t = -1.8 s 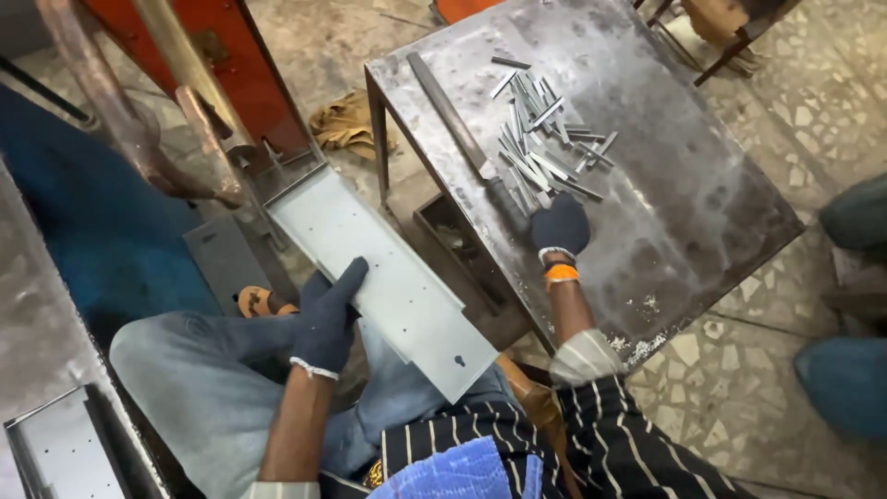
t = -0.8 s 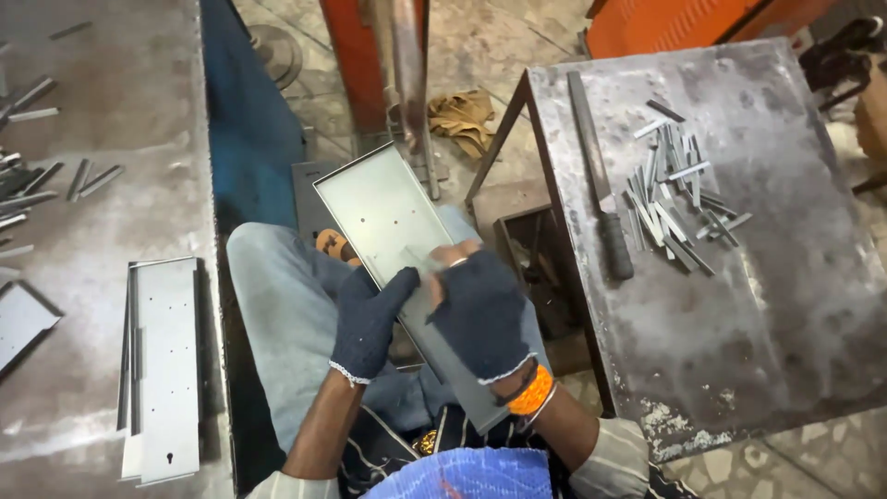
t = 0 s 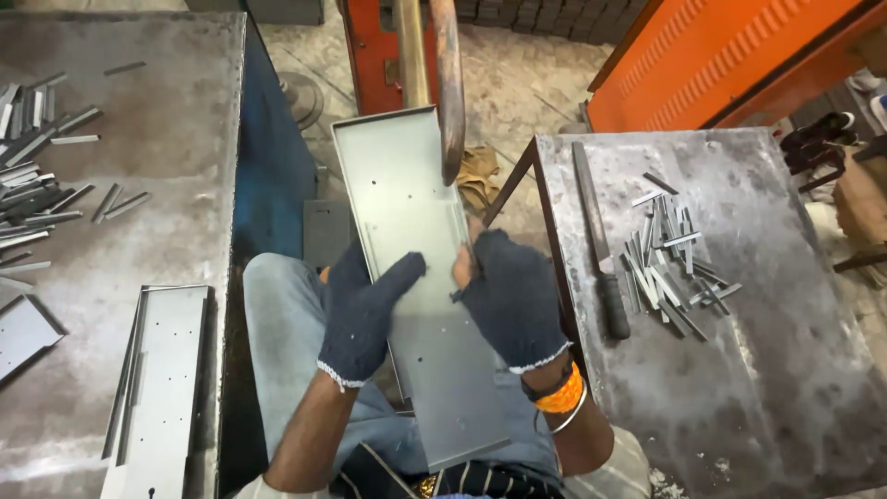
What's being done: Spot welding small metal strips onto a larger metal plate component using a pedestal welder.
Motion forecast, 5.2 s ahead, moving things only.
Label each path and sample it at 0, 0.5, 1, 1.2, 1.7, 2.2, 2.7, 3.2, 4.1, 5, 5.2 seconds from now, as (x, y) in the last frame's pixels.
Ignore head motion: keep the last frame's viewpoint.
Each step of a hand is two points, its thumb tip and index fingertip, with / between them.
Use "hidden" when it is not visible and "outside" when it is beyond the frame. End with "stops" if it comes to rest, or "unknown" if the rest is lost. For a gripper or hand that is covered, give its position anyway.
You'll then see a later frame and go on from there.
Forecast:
grey metal plate with holes: (423, 284) (422, 283) (412, 241) (410, 240) (411, 262) (371, 307) outside outside outside hidden hidden
grey metal plate with holes: (164, 399) (164, 399) (164, 399) (164, 399) (164, 399) (164, 399) (164, 399) (164, 399) (143, 325) (473, 319) (461, 308)
flat metal spacer piece: hidden hidden hidden hidden hidden hidden (231, 444) (220, 440) (335, 314) hidden hidden
small metal strip: (456, 225) (455, 217) (455, 211) (457, 213) (458, 226) (413, 220) hidden hidden hidden hidden hidden
left hand: (414, 260)/(410, 237) (412, 250)/(408, 226) (401, 202)/(405, 187) (396, 196)/(399, 172) (402, 219)/(402, 193) (365, 274)/(364, 250) outside outside (167, 358)/(149, 326) (441, 280)/(450, 277) (436, 288)/(434, 270)
right hand: (459, 254)/(477, 257) (449, 242)/(471, 247) (458, 244)/(474, 241) (461, 248)/(464, 219) (465, 280)/(471, 268) (409, 262)/(437, 277) (250, 450)/(262, 434) (239, 442)/(245, 424) (355, 323)/(352, 317) (644, 293)/(657, 294) (625, 272)/(641, 286)

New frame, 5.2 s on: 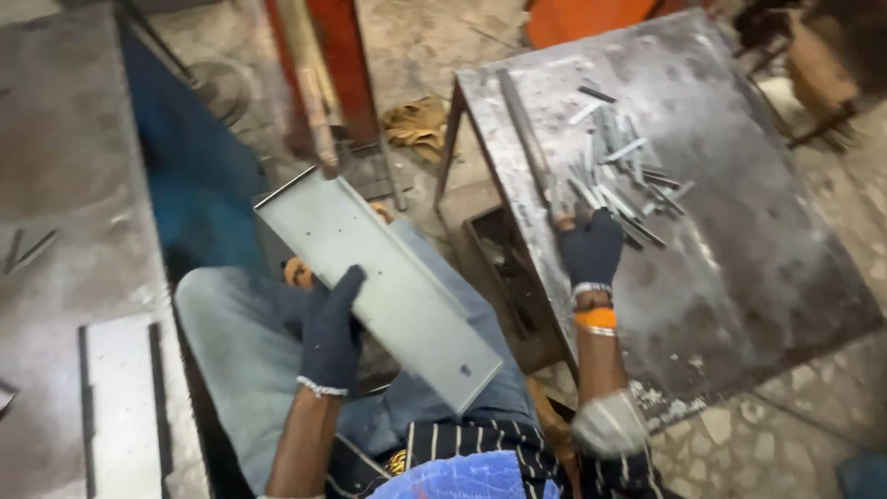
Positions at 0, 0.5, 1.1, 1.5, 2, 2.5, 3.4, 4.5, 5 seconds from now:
grey metal plate with holes: (380, 288) (351, 295) (327, 306) (314, 315) (303, 283) (302, 276) (272, 220) (143, 395) outside
flat metal spacer piece: hidden (377, 283) hidden hidden hidden hidden hidden hidden outside
small metal strip: hidden hidden hidden (341, 257) (340, 211) (342, 203) (330, 191) hidden hidden
left hand: (348, 273)/(348, 254) (343, 292)/(343, 277) (330, 299)/(335, 287) (312, 301)/(316, 286) (290, 245)/(285, 214) (292, 234)/(294, 209) (262, 174)/(266, 146) (146, 360)/(101, 344) outside
right hand: (562, 213)/(581, 224) (370, 292)/(384, 275) (345, 296)/(345, 270) (360, 291)/(369, 286) (349, 252)/(373, 245) (345, 241)/(371, 237) (342, 230)/(353, 219) (209, 337)/(227, 325) outside

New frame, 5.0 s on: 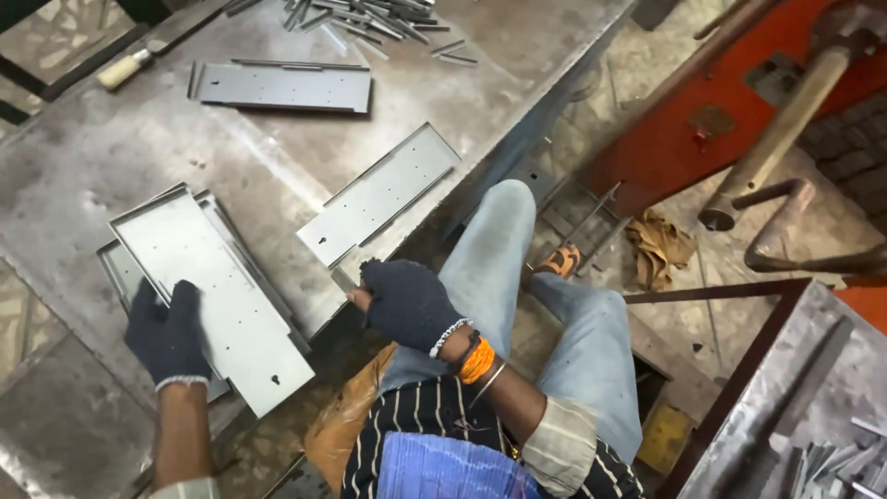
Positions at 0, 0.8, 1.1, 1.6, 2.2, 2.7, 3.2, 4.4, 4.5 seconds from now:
grey metal plate with holes: (211, 298) (226, 285) stops
grey metal plate with holes: (380, 194) (384, 192) (390, 190) (526, 216) (679, 376) (698, 395) (713, 401) (675, 340) (679, 341)
flat metal spacer piece: (345, 283) (445, 262) (487, 258) (632, 325) hidden hidden hidden hidden hidden
left hand: (190, 287)/(156, 279) (402, 220)/(356, 157) (394, 187)/(372, 173) (491, 180)/(495, 170) (662, 329)/(661, 322) (673, 350)/(670, 333) (683, 355)/(683, 344) (653, 338)/(658, 328) (654, 334)/(656, 328)
right hand: (351, 296)/(371, 294) (445, 268)/(455, 280) (489, 264)/(494, 271) (636, 332)/(630, 329) (780, 482)/outside (777, 482)/(793, 492) (805, 473)/(803, 490) (701, 358)/(707, 358) (688, 357)/(697, 351)

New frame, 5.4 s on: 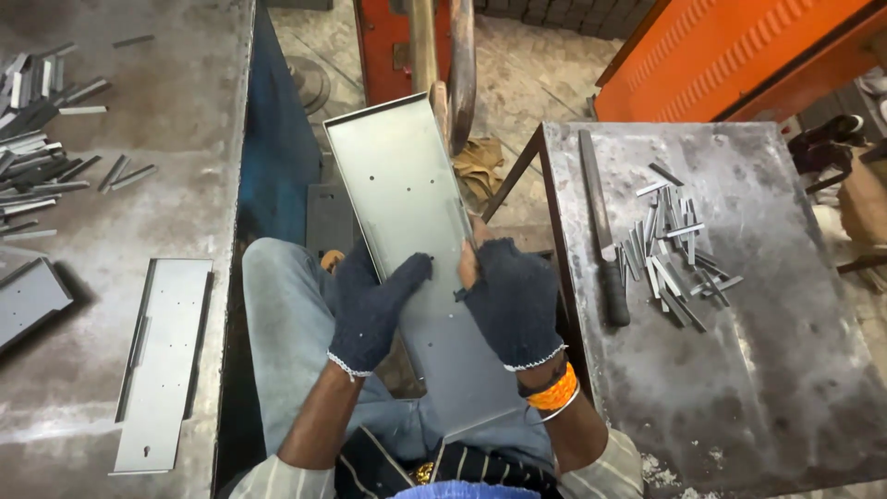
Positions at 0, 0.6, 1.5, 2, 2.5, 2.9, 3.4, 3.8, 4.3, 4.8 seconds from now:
grey metal plate with holes: (423, 266) (432, 256) (417, 190) (408, 204) (418, 211) (324, 265) outside outside stops
grey metal plate with holes: (164, 365) (164, 365) (164, 365) (164, 365) (164, 365) (164, 365) (164, 365) (164, 365) (173, 357) (213, 354)
flat metal spacer piece: hidden hidden hidden hidden hidden hidden (204, 434) (190, 468) (235, 396) (285, 323)
small metal strip: (460, 222) (465, 202) (468, 177) hidden hidden hidden hidden hidden hidden hidden
left hand: (421, 260)/(413, 244) (419, 235)/(414, 211) (406, 162)/(405, 145) (403, 166)/(406, 150) (411, 196)/(411, 183) (326, 244)/(324, 222) outside outside (237, 346)/(135, 340) (250, 357)/(153, 359)
right hand: (465, 251)/(472, 219) (463, 221)/(482, 234) (468, 209)/(479, 204) (456, 227)/(468, 227) (468, 237)/(473, 230) (368, 237)/(405, 253) (220, 438)/(236, 419) (206, 471)/(224, 452) (244, 401)/(263, 396) (296, 329)/(296, 325)

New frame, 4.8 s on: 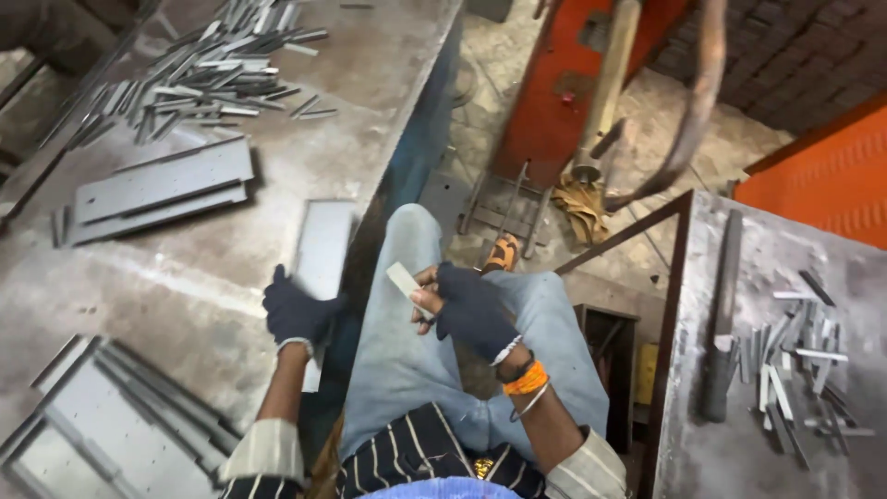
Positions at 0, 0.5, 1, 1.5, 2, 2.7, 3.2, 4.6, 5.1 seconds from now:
grey metal plate with holes: (322, 284) (408, 234) (539, 300) (580, 310) (565, 307) (568, 311) (573, 291) (610, 223) (605, 220)
flat metal spacer piece: (406, 284) (617, 305) (631, 300) (646, 295) (604, 298) (621, 300) hidden hidden hidden
small metal strip: hidden hidden hidden hidden (588, 289) (613, 288) (619, 263) (659, 220) (657, 228)
left hand: (346, 299)/(274, 268) (386, 225)/(388, 215) (518, 262)/(521, 261) (557, 280)/(557, 268) (558, 298)/(561, 289) (546, 300)/(547, 286) (567, 287)/(560, 262) (609, 191)/(614, 172) (603, 185)/(603, 167)
right hand: (415, 294)/(412, 290) (612, 315)/(614, 313) (756, 370)/(772, 380) (648, 331)/(663, 337) (612, 303)/(615, 306) (611, 314)/(631, 319) (612, 293)/(628, 270) (648, 252)/(662, 255) (636, 266)/(650, 265)

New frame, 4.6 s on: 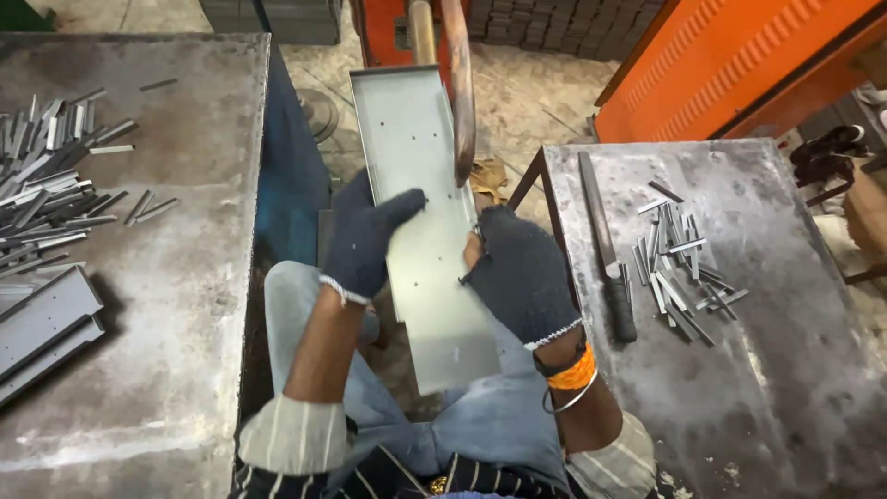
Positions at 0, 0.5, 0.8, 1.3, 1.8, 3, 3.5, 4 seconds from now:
grey metal plate with holes: (424, 229) (420, 227) (422, 248) (425, 268) (351, 317) outside stops
flat metal spacer piece: hidden hidden hidden hidden hidden (247, 389) (256, 371) (205, 345)
small metal strip: (468, 208) (467, 216) (466, 229) (465, 238) (362, 226) hidden hidden hidden
left hand: (416, 198)/(419, 178) (411, 194)/(410, 176) (414, 216)/(411, 186) (410, 245)/(414, 226) (329, 301)/(323, 285) (157, 437)/(131, 435) (243, 371)/(240, 367) (119, 359)/(112, 354)
right hand: (470, 240)/(485, 237) (464, 257)/(476, 251) (466, 275)/(478, 278) (475, 307)/(485, 312) (369, 286)/(392, 296) (257, 411)/(262, 415) (256, 391)/(256, 388) (198, 358)/(204, 356)

